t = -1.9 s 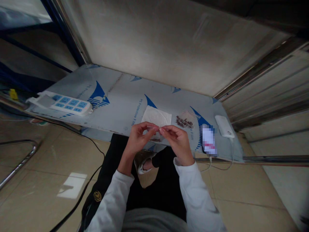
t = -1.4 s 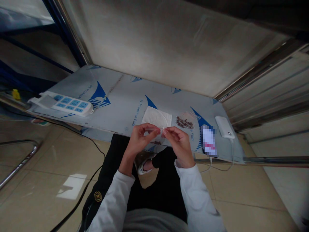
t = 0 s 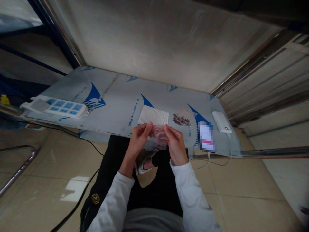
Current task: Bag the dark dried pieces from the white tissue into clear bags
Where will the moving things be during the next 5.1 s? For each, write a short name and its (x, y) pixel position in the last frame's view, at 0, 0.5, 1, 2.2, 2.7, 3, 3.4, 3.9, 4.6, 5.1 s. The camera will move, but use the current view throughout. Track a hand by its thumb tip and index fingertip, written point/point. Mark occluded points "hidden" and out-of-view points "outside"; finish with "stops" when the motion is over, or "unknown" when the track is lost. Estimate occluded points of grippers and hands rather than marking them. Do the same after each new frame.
small clear zip bag: (157, 138) (175, 130) (183, 117) (112, 106) (115, 107) (117, 108) (119, 109) (120, 108) (128, 113) (150, 131)
bunch of clear bags with dark pieces: (182, 119) (182, 119) (182, 118) (111, 108) (114, 109) stops
left hand: (155, 125)/(156, 133) (160, 135)/(158, 140) (156, 128)/(154, 133) (111, 124)/(116, 128) (110, 123)/(115, 127) (110, 123)/(116, 126) (116, 123)/(116, 124) (127, 117)/(128, 114) (124, 119)/(125, 117) (152, 123)/(151, 123)
right hand: (166, 126)/(159, 128) (179, 123)/(178, 121) (186, 113)/(189, 110) (119, 102)/(123, 96) (108, 118)/(107, 108) (117, 113)/(122, 105) (125, 108)/(126, 108) (125, 104)/(126, 105) (133, 106)/(130, 106) (152, 127)/(150, 121)

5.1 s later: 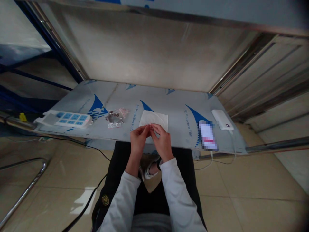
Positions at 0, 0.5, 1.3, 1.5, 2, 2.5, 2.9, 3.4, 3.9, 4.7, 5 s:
small clear zip bag: (149, 134) (152, 139) (156, 157) (154, 155) (148, 154) (147, 152) (154, 145) (153, 145) (153, 144) (159, 119) (158, 115)
left hand: (150, 126)/(150, 127) (153, 133)/(152, 133) (158, 155)/(157, 152) (155, 153)/(154, 151) (149, 155)/(149, 151) (148, 151)/(148, 149) (151, 144)/(151, 141) (149, 141)/(147, 139) (147, 142)/(148, 140) (144, 139)/(144, 139) (138, 139)/(138, 139)
right hand: (150, 130)/(148, 124) (153, 135)/(150, 139) unknown

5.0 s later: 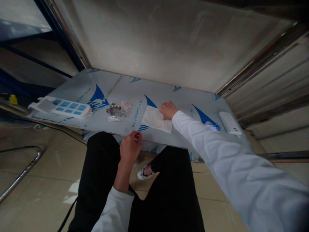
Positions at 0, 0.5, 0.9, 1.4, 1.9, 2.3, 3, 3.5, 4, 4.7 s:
small clear zip bag: (163, 113) (160, 113) (175, 112) (183, 121) stops
small clear zip bag: hidden hidden hidden hidden (115, 110) (151, 139) (160, 150) (162, 143) (162, 137) (163, 130)
left hand: (140, 135)/(140, 136) (138, 137)/(138, 137) (129, 132)/(128, 130) (123, 124)/(122, 125) (119, 112)/(119, 114) (149, 127)/(151, 133) (160, 148)/(158, 148) (154, 144)/(154, 146) (152, 142)/(153, 144) (146, 134)/(148, 132)
right hand: (164, 118)/(161, 114) (162, 116)/(159, 114) (171, 114)/(175, 109) (178, 143)/(185, 135) (167, 168)/(165, 159) (154, 139)/(148, 134) (162, 154)/(160, 147) (166, 143)/(163, 147) (167, 144)/(166, 136) (160, 138)/(160, 125)

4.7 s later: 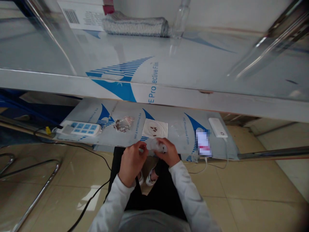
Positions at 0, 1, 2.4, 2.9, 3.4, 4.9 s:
small clear zip bag: (155, 146) (160, 124) (174, 130) (174, 130) (174, 130) hidden
small clear zip bag: hidden hidden (156, 157) (154, 159) (153, 161) (155, 123)
left hand: (144, 149)/(146, 147) (118, 137)/(118, 136) (156, 155)/(157, 155) (155, 161)/(153, 164) (147, 163)/(147, 167) (124, 163)/(124, 165)
right hand: (156, 150)/(155, 139) (160, 127)/(160, 121) (156, 159)/(151, 149) (155, 166)/(152, 167) (157, 165)/(156, 169) (159, 128)/(156, 124)

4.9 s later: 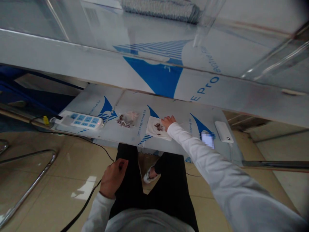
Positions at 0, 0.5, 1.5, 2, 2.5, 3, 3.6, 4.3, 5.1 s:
small clear zip bag: (164, 122) (170, 124) (186, 129) stops
small clear zip bag: hidden hidden hidden hidden (127, 120) (127, 122) (162, 151) (160, 162) (160, 166)
left hand: (127, 162)/(127, 164) (125, 159)/(125, 161) (125, 158)/(126, 158) (129, 127)/(127, 125) (131, 118)/(130, 117) (132, 122)/(131, 120) (161, 154)/(162, 150) (162, 164)/(162, 168) (158, 167)/(157, 173)
right hand: (164, 127)/(162, 123) (169, 127)/(171, 120) (177, 132)/(178, 126) (177, 131)/(178, 124) (177, 143)/(181, 136) (169, 145)/(167, 140) (161, 157)/(159, 144) (160, 170)/(160, 168) (160, 175)/(163, 153)

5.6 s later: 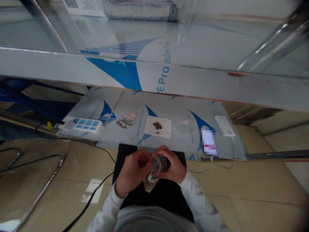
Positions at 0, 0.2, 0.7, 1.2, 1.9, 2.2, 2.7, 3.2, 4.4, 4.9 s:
small clear zip bag: (159, 164) (158, 161) (165, 126) (158, 121) (182, 124) stops
small clear zip bag: hidden hidden hidden hidden hidden (124, 122) (124, 122) (151, 142) (151, 158) (152, 161)
left hand: (151, 162)/(150, 162) (150, 160)/(151, 161) (136, 155)/(136, 156) (127, 158)/(128, 159) (129, 129)/(127, 127) (130, 122)/(130, 122) (129, 121)/(128, 122) (155, 150)/(157, 143) (155, 163)/(155, 166) (152, 165)/(151, 172)
right hand: (154, 173)/(154, 158) (155, 171)/(153, 158) (164, 131)/(163, 125) (160, 124)/(158, 122) (177, 128)/(188, 118) (185, 151)/(189, 144) (183, 165)/(183, 159) (155, 140)/(151, 136) (156, 169)/(150, 166) (160, 165)/(158, 171)

